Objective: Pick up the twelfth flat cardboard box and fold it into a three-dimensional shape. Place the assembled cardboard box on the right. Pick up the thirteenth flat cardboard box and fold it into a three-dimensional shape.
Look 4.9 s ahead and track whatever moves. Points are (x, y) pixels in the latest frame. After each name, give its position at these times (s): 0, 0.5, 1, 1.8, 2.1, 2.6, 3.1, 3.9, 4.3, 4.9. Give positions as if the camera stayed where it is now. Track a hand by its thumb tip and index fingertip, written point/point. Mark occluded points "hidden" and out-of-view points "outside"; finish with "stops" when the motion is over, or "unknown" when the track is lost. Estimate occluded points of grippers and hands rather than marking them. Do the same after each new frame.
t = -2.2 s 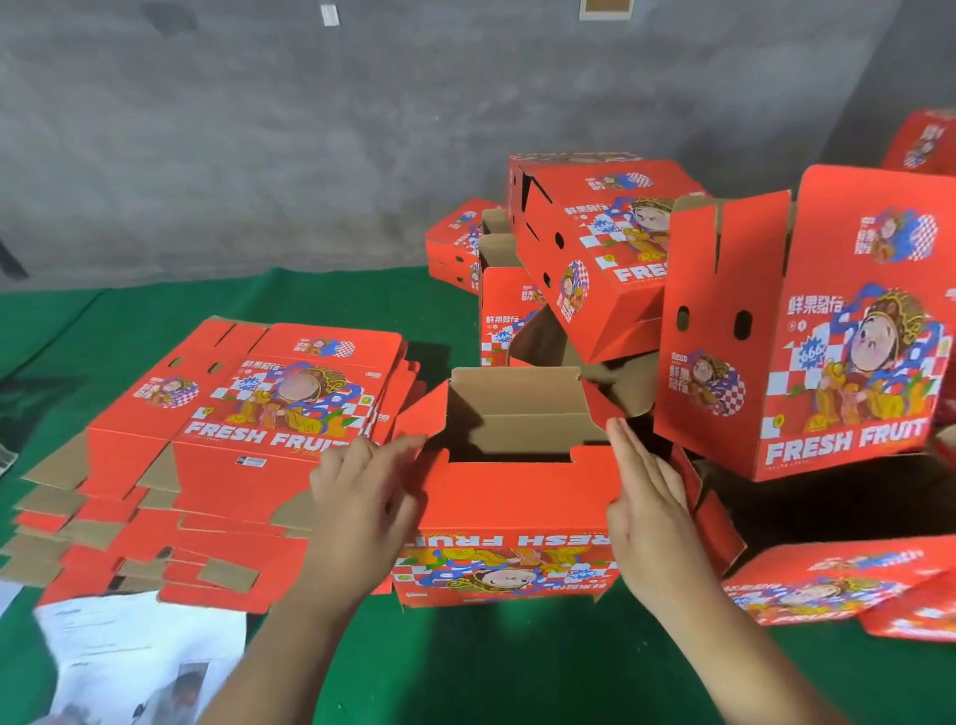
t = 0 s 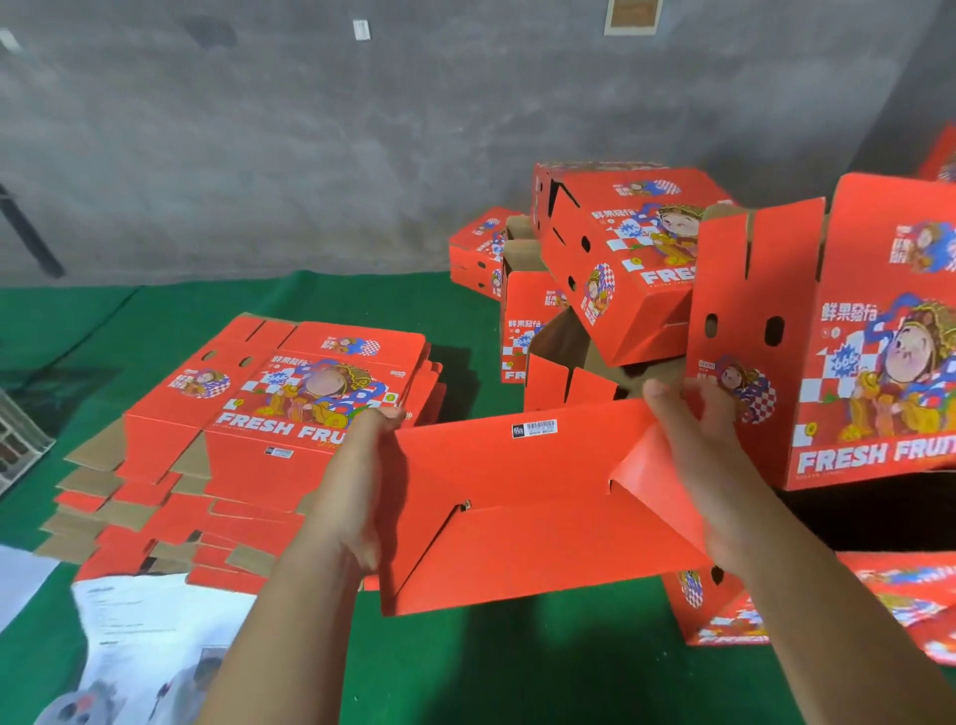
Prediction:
red Fresh Fruit cardboard box: (541, 505) (529, 456) (517, 407) (635, 185) (683, 179) (682, 156) stops
red Fresh Fruit cardboard box: (276, 407) (276, 407) (276, 407) (276, 407) (276, 407) (276, 407) (306, 442) (466, 374) (490, 433) (491, 405)

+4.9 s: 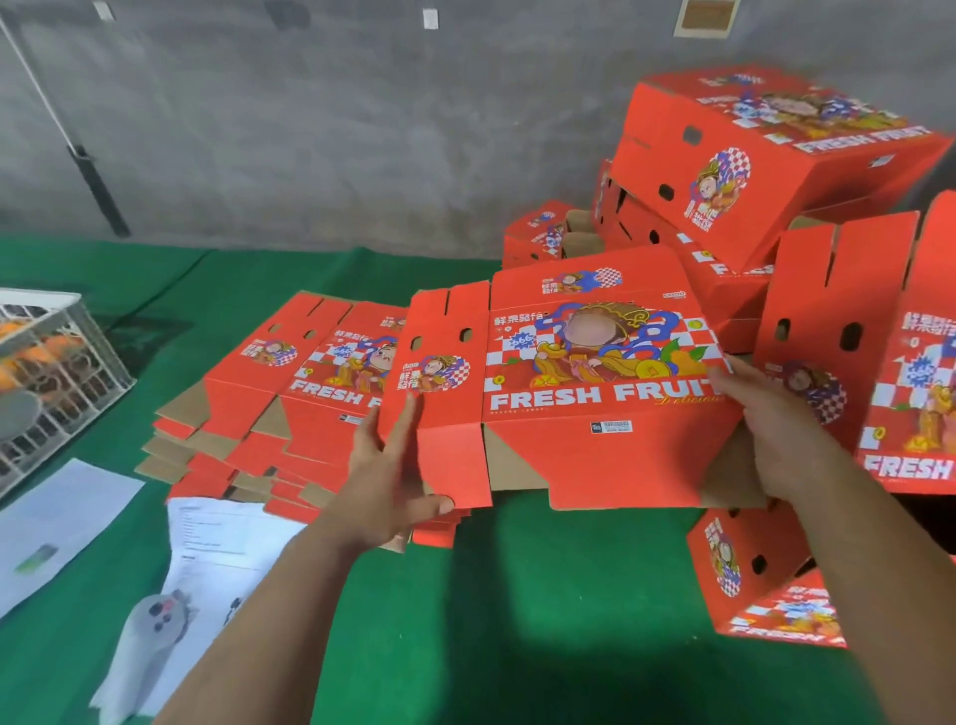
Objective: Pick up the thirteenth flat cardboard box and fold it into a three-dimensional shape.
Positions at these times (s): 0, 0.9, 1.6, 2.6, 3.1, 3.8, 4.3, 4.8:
red Fresh Fruit cardboard box: (556, 381) (558, 380) (495, 375) (637, 431) (625, 487) (646, 472) (587, 476) (577, 474)
left hand: (455, 510)/(410, 392) (460, 483)/(466, 455) (351, 360)/(373, 366) (465, 318)/(474, 333) (464, 361)/(469, 357) (504, 361)/(527, 368) (497, 393)/(498, 357) (549, 413)/(538, 355)
right hand: (703, 367)/(686, 357) (705, 341)/(686, 351) (650, 375)/(639, 361) (829, 341)/(812, 336) (757, 420)/(737, 423) (725, 462)/(714, 373) (633, 456)/(686, 381) (667, 448)/(725, 377)

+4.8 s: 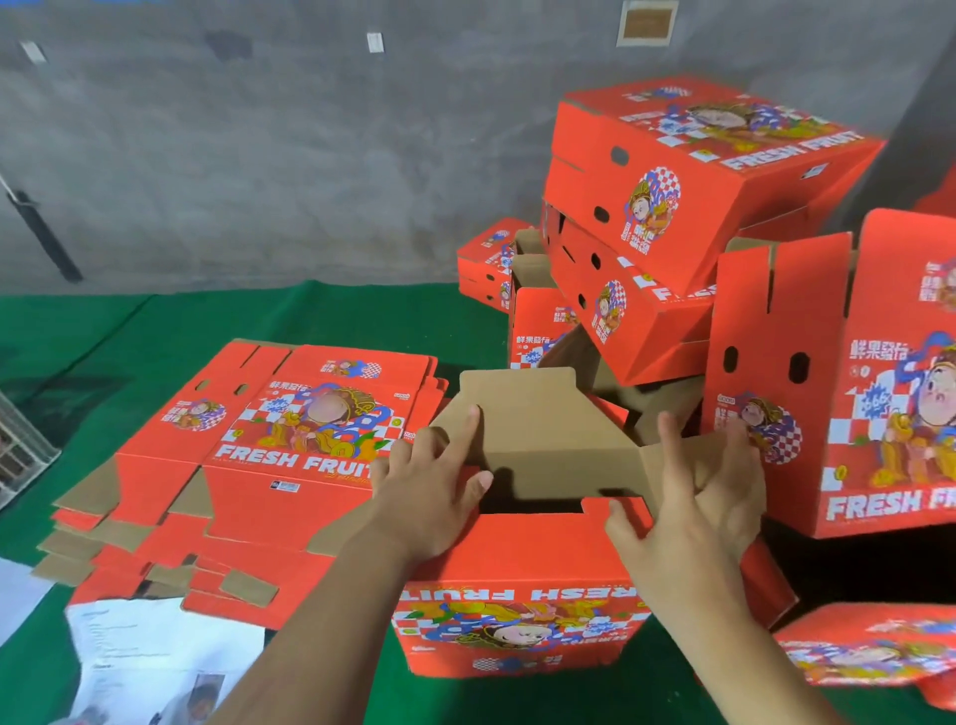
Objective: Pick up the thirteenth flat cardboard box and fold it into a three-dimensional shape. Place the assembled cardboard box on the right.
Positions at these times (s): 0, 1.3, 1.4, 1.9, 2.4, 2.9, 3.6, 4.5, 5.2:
red Fresh Fruit cardboard box: (526, 538) (513, 575) (515, 582) (531, 612) (613, 609) (519, 534) (423, 347) (417, 272) (442, 285)
red Fresh Fruit cardboard box: (276, 437) (276, 437) (276, 437) (276, 437) (276, 437) (276, 437) (276, 437) (276, 437) (286, 455)
left hand: (488, 471)/(473, 406) (486, 485)/(450, 431) (474, 489)/(434, 447) (416, 469)/(434, 485) (430, 450)/(456, 475) (360, 465)/(370, 410) (364, 406)/(355, 394) (412, 356)/(403, 335) (405, 511)/(372, 472)
right hand: (619, 503)/(672, 422) (570, 528)/(621, 438) (574, 531)/(623, 440) (615, 479)/(645, 465) (731, 442)/(723, 446) (665, 449)/(673, 423) (568, 396)/(550, 366) (489, 343)/(510, 310) (412, 487)/(438, 471)

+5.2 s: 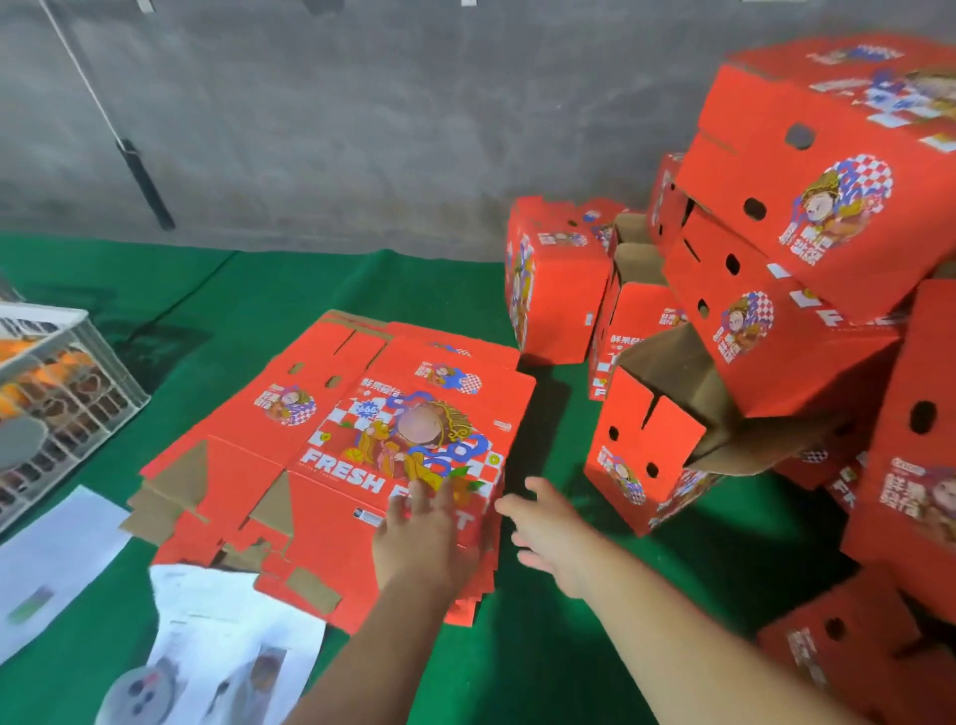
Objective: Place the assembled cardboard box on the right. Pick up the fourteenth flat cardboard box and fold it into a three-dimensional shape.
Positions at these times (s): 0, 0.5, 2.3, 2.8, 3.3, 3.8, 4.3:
red Fresh Fruit cardboard box: (366, 448) (439, 486) (566, 470) (495, 549) (781, 598) (749, 646) (682, 606)
left hand: (483, 523)/(449, 474) (434, 558)/(423, 520) (450, 541)/(463, 524) (286, 514)/(367, 469) (477, 540)/(504, 502) (478, 516)/(514, 532) (486, 508)/(466, 463)
right hand: (496, 501)/(520, 483) (562, 525)/(558, 502) (746, 535)/(752, 406) (766, 570)/(722, 445) outside/(925, 520) outside/(953, 549) (823, 580)/(885, 555)

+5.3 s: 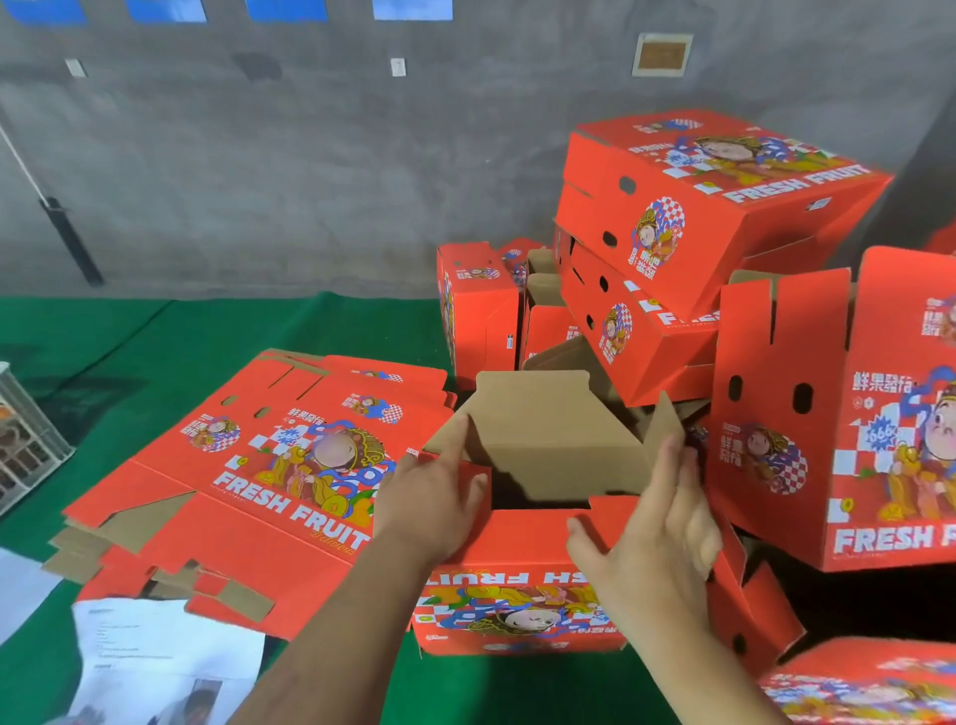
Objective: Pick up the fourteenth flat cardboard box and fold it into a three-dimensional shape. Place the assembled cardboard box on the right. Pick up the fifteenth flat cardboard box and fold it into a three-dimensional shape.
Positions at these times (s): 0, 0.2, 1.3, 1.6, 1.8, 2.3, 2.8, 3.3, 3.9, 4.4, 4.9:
red Fresh Fruit cardboard box: (530, 523) (526, 554) (559, 690) (521, 649) (434, 552) (398, 352) (438, 201) (443, 236) (435, 228) stops
red Fresh Fruit cardboard box: (269, 475) (269, 475) (269, 475) (269, 475) (269, 475) (269, 475) (269, 475) (269, 475) (269, 475) (343, 489) (479, 461)
left hand: (481, 469)/(462, 409) (461, 447)/(451, 400) (430, 464)/(430, 457) (396, 529)/(375, 444) (315, 509)/(332, 507) (364, 440)/(328, 422) (461, 300)/(434, 277) (446, 400)/(447, 387) (380, 438)/(381, 422) (395, 500)/(392, 470) (310, 483)/(268, 474)
right hand: (571, 524)/(669, 439) (574, 516)/(603, 458) (649, 474)/(664, 492) (614, 536)/(611, 512) (571, 506)/(577, 466) (431, 483)/(545, 405) (474, 317)/(540, 254) (502, 303)/(504, 299) (426, 441)/(425, 422) (448, 483)/(445, 478) (598, 457)/(585, 439)

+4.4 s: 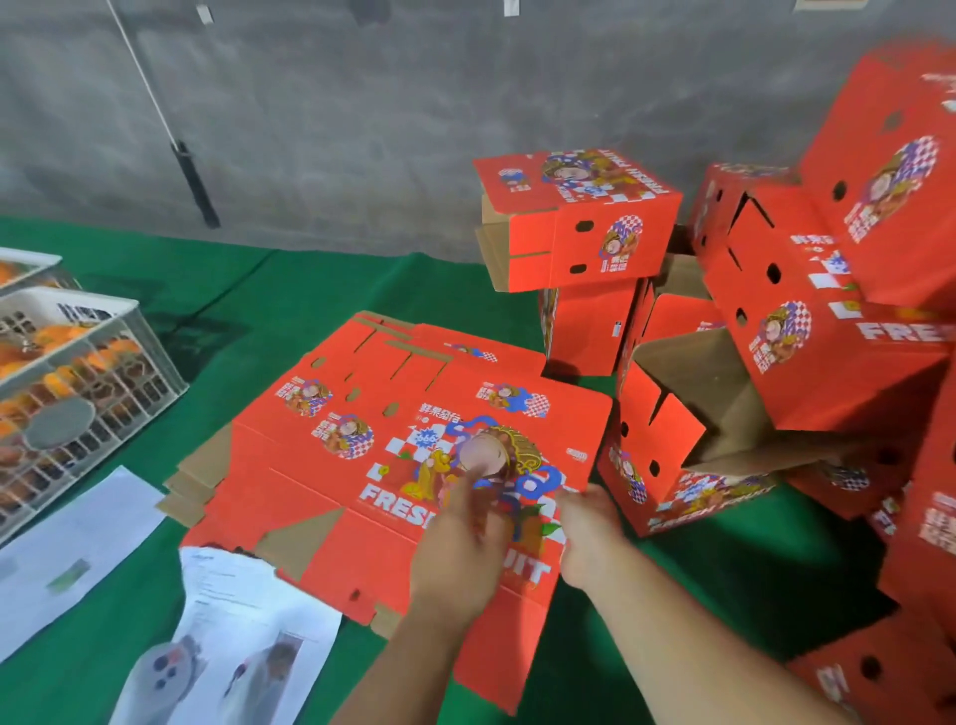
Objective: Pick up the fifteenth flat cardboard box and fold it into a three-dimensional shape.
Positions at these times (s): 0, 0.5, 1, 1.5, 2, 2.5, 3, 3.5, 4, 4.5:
red Fresh Fruit cardboard box: (433, 478) (597, 485) (710, 508) (701, 572) (761, 547) (709, 433) (599, 525) (591, 542) (616, 503) (665, 552)
left hand: (493, 507)/(492, 472) (408, 478)/(363, 456) (457, 478)/(440, 448) (496, 480)/(535, 496) (537, 481)/(527, 436) (479, 430)/(464, 381) (404, 430)/(424, 442) (424, 500)/(425, 438) (467, 516)/(446, 424) (563, 592)/(523, 502)
right hand: (548, 491)/(544, 485) (763, 511)/(747, 484) outside/(892, 524) (929, 557)/(835, 541) outside/(909, 506) outside/(853, 426) (792, 489)/(748, 522) (741, 481)/(713, 468) (782, 543)/(755, 468) (803, 585)/(833, 529)

